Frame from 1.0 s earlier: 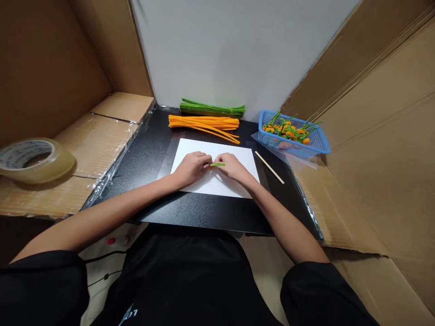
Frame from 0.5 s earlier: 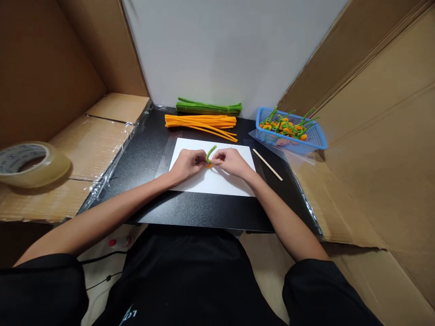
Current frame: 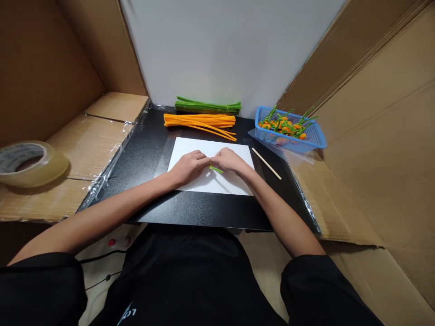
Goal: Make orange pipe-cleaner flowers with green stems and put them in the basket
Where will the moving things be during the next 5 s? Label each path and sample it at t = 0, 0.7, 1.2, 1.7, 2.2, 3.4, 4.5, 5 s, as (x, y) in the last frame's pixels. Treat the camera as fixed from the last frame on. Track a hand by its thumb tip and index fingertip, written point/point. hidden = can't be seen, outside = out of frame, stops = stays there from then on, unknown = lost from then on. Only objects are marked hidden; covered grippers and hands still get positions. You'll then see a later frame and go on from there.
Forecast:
orange pipe-cleaner flower with green stem: (215, 168) (214, 164) (213, 162) (209, 156) (206, 160) (214, 157) stops
right hand: (211, 161)/(218, 166) (210, 162)/(216, 167) (207, 160)/(214, 162) (210, 161)/(209, 159) (208, 164)/(209, 162) stops

